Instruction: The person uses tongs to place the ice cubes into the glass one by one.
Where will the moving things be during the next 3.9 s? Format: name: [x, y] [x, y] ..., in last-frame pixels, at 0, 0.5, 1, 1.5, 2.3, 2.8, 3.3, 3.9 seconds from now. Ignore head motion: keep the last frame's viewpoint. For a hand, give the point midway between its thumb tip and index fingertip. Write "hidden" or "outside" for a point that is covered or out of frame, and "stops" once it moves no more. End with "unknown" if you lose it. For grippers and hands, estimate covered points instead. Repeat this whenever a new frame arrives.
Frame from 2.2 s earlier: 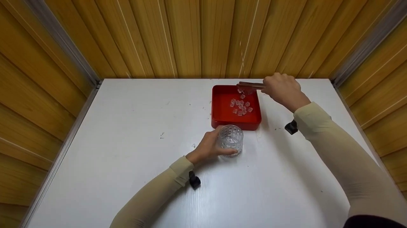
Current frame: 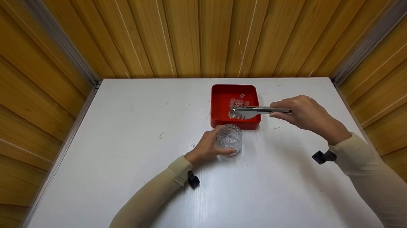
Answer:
metal tongs: hidden [257, 121] [257, 123] [257, 124] [256, 121] [254, 108] [252, 97] [250, 93]

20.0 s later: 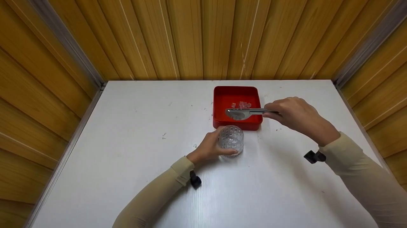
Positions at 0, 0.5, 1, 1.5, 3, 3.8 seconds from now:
metal tongs: hidden [250, 121] [249, 125] [249, 126] [249, 120] [247, 103]

